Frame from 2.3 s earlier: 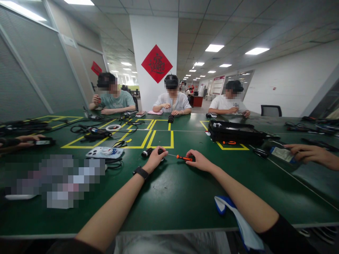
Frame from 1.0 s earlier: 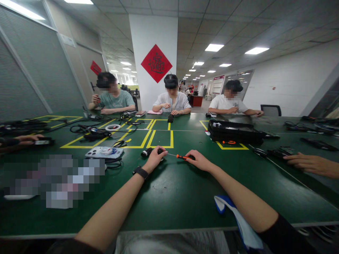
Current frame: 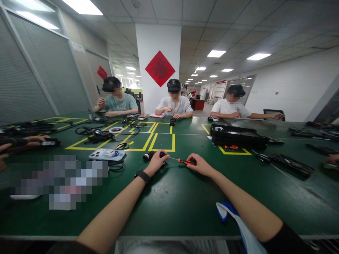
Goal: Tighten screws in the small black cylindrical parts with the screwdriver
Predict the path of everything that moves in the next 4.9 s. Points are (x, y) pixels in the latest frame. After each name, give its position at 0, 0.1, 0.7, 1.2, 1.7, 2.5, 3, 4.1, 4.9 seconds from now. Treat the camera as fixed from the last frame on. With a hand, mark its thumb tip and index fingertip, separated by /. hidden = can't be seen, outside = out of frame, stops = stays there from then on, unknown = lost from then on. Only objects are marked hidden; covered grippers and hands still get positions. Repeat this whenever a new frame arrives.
orange and black screwdriver: (182, 161) (182, 161) (182, 162) (182, 162) (182, 162) (185, 163) (183, 164) (189, 164) (189, 164)
small black cylindrical part: (162, 155) (162, 155) (164, 156) (163, 157) (163, 157) (163, 156) (165, 154) (271, 167) (277, 168)
right hand: (188, 166)/(188, 161) (186, 166)/(185, 160) (182, 165)/(180, 161) (182, 164)/(180, 163) (183, 164)/(181, 163) (187, 166)/(186, 164) (184, 164)/(184, 159) (267, 169)/(271, 166) (274, 170)/(277, 166)

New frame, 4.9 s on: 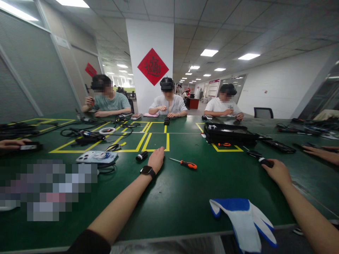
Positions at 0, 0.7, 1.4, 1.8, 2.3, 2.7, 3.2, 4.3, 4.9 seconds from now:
left hand: (163, 155)/(165, 151) (159, 152)/(159, 147) (172, 152)/(172, 150) (167, 148)/(168, 147) (146, 159)/(138, 156) (147, 158)/(142, 156) stops
right hand: (263, 165)/(267, 161) (269, 159)/(281, 157) (174, 153)/(173, 153) (169, 151)/(168, 152) (269, 161)/(269, 160) (273, 165)/(273, 163) (273, 163)/(273, 163) (276, 163)/(277, 163) (271, 162)/(271, 162)

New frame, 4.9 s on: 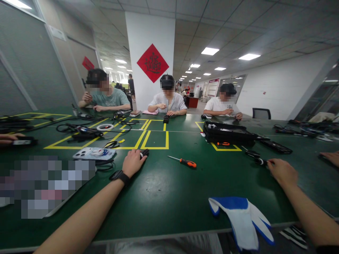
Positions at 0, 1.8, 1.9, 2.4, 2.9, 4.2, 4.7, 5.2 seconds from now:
left hand: (146, 156)/(142, 153) (145, 156)/(141, 154) (145, 156)/(141, 154) (146, 156)/(142, 154) (149, 158)/(147, 154) stops
right hand: (268, 162)/(269, 162) (262, 164)/(265, 162) (262, 165)/(265, 162) (262, 165)/(263, 162) (260, 163)/(261, 160) stops

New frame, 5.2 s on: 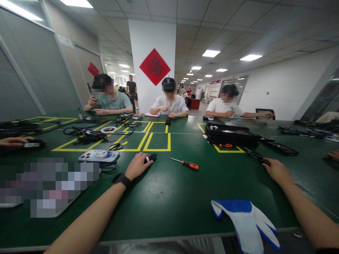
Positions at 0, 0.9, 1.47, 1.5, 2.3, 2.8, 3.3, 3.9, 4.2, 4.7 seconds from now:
orange and black screwdriver: (184, 163) (184, 163) (184, 163) (184, 163) (183, 159) (179, 161) stops
small black cylindrical part: (265, 162) (266, 162) (260, 157) (259, 156) (270, 164) stops
small black cylindrical part: (151, 158) (151, 158) (152, 157) (152, 157) (158, 154) (161, 153) stops
left hand: (153, 161)/(151, 156) (152, 161)/(151, 157) (153, 155)/(152, 157) (154, 155)/(152, 157) (162, 153)/(161, 152) (165, 156)/(165, 149) (165, 156)/(166, 151) (165, 155)/(165, 153) stops
right hand: (264, 164)/(264, 160) (264, 163)/(267, 158) (256, 154)/(261, 148) (251, 154)/(253, 148) (184, 162)/(185, 160) (182, 165)/(179, 161) (182, 166)/(178, 161) (181, 165)/(179, 162) stops

